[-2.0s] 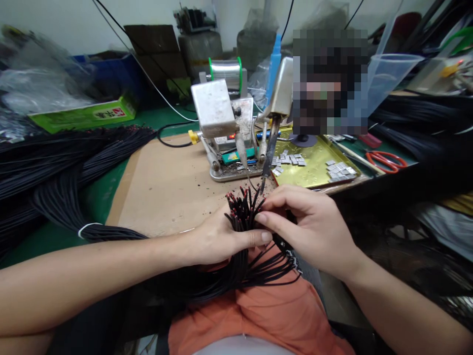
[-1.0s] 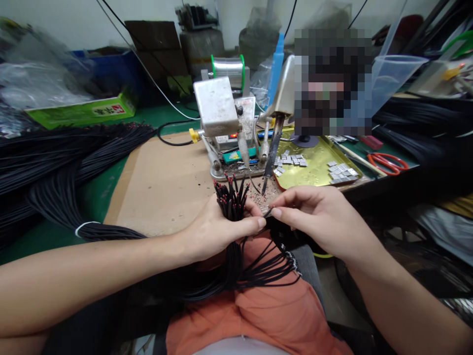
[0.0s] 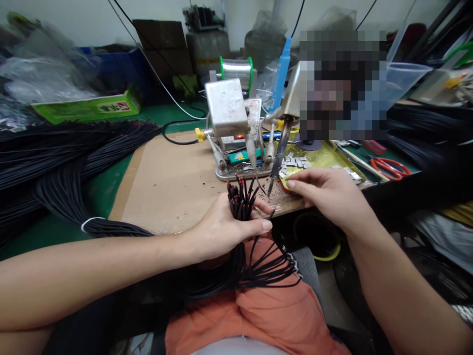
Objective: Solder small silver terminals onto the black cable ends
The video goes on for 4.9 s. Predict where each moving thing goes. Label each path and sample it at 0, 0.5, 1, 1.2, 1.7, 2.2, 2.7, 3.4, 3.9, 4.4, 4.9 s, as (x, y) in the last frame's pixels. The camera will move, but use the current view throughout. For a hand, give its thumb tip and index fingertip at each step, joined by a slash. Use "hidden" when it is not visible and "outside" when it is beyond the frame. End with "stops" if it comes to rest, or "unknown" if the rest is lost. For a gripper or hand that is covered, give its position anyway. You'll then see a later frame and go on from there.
bundle of black cables: (238, 256) (236, 252) stops
small silver terminal: hidden (284, 171) (306, 166) (281, 193) (270, 199) (272, 195) (272, 194) (272, 195) (270, 198) stops
left hand: (279, 228)/(271, 214) (268, 218)/(271, 214) (269, 214)/(268, 206) (264, 207)/(265, 203) (265, 207)/(265, 203) (264, 205)/(263, 201) (263, 204)/(264, 201) (264, 206)/(264, 201) stops
right hand: (285, 188)/(285, 187) (284, 177)/(280, 174) (306, 165)/(306, 169) (279, 196)/(275, 187) (274, 198)/(272, 192) (273, 195)/(278, 191) (273, 196)/(277, 191) (273, 195)/(277, 191) (271, 200)/(278, 195) stops

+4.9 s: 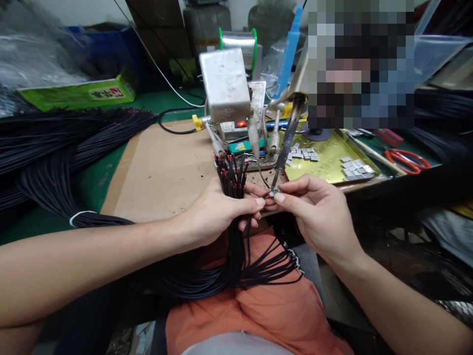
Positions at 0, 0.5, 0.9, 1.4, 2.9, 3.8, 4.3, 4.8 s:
bundle of black cables: (236, 248) (236, 248) (236, 248) (237, 247) (238, 249) (242, 261) (244, 257) (241, 260)
left hand: (270, 204)/(268, 198) (271, 204)/(269, 198) (271, 204)/(269, 199) (270, 205)/(269, 201) (271, 205)/(269, 200) (284, 237)/(280, 225) (282, 223)/(278, 225) (285, 238)/(277, 236)
right hand: (277, 196)/(283, 191) (278, 196)/(284, 190) (278, 196)/(284, 190) (277, 197)/(283, 192) (277, 199)/(284, 194) (305, 234)/(302, 236) (284, 211)/(282, 219) (281, 227)/(294, 229)

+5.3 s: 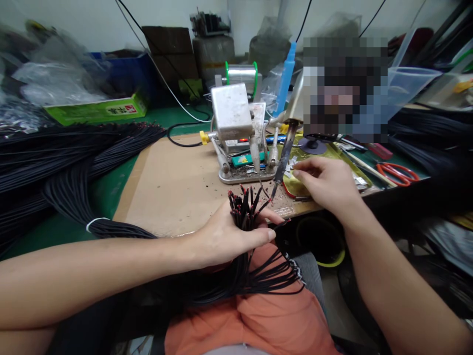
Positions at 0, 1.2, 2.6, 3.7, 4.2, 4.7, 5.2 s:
bundle of black cables: (240, 264) (242, 252) (241, 252) (243, 252) (244, 254) (246, 260) (250, 265)
small silver terminal: (292, 168) (276, 199) (275, 200) (274, 203) (274, 205) (293, 218) hidden
left hand: (278, 234)/(284, 224) (271, 209)/(269, 207) (270, 210)/(268, 206) (269, 211)/(269, 206) (271, 213)/(270, 209) (285, 222)/(274, 226) (290, 232)/(287, 251)
right hand: (297, 171)/(295, 170) (276, 200)/(282, 194) (278, 200)/(281, 195) (276, 204)/(283, 201) (274, 207)/(282, 203) (292, 223)/(293, 219) (281, 211)/(279, 217)

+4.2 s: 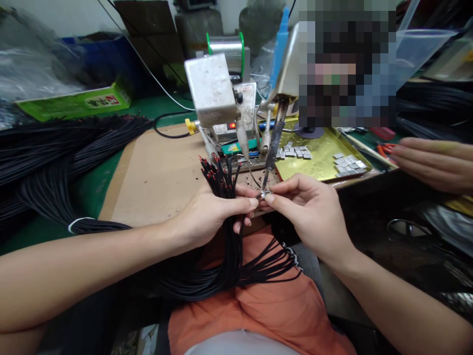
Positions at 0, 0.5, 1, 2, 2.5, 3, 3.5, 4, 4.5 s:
bundle of black cables: (233, 248) (235, 254) (238, 260) (230, 255) (231, 259) (231, 256) (230, 252) (231, 246) (231, 245)
small silver terminal: (265, 195) (284, 208) hidden hidden hidden hidden hidden hidden hidden
small silver terminal: hidden hidden hidden hidden hidden (302, 152) (310, 148) (267, 189) (266, 187)
left hand: (261, 204)/(261, 200) (275, 213)/(265, 217) (280, 223)/(277, 243) (272, 213)/(262, 217) (279, 223)/(261, 227) (267, 225)/(274, 213) (267, 208)/(267, 206) (262, 199)/(259, 197) (263, 197)/(257, 195)
right hand: (264, 197)/(273, 192) (284, 213)/(284, 208) (271, 201)/(268, 208) (274, 206)/(271, 208) (267, 209)/(267, 214) (306, 154)/(304, 154) (313, 150)/(310, 149) (268, 188)/(274, 181) (268, 188)/(272, 182)

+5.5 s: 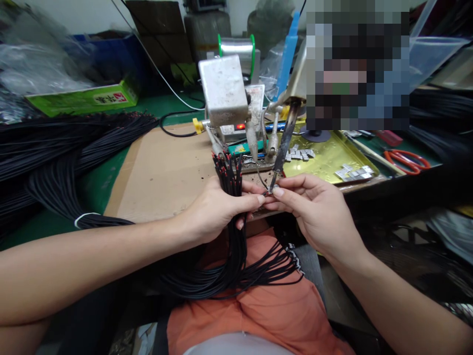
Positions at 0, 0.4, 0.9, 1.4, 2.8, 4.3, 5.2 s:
bundle of black cables: (237, 248) (237, 248) (238, 248) (238, 248) (246, 264) (238, 256) (240, 255)
left hand: (270, 200)/(265, 197) (271, 203)/(266, 199) (268, 200)/(266, 198) (270, 201)/(266, 199) (291, 235)/(285, 232) (282, 220)/(271, 223) (280, 221)/(282, 215)
right hand: (276, 189)/(280, 185) (274, 194)/(280, 190) (275, 195)/(281, 191) (275, 195)/(282, 192) (266, 211)/(267, 213) (287, 188)/(285, 188) (323, 154)/(307, 143)

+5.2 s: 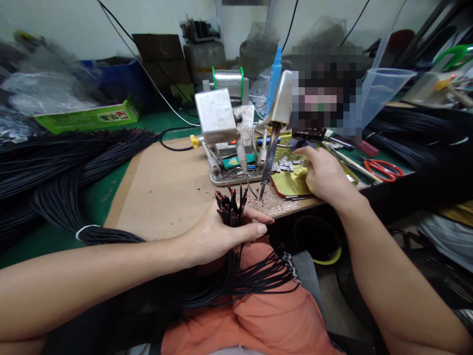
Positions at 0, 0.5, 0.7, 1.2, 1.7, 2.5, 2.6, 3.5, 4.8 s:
left hand: (269, 228)/(271, 223) (260, 211)/(259, 208) (260, 211)/(260, 207) (258, 208)/(256, 205) (258, 210)/(257, 206) (260, 212)/(257, 206) (260, 211)/(257, 206) (261, 213)/(257, 209) (276, 248)/(271, 236)
right hand: (309, 165)/(295, 156) (265, 200)/(274, 193) (264, 200)/(271, 195) (265, 200)/(269, 194) (265, 199)/(270, 194) (263, 207)/(270, 200) (263, 205)/(270, 200) (262, 207)/(270, 205) (259, 231)/(258, 223)

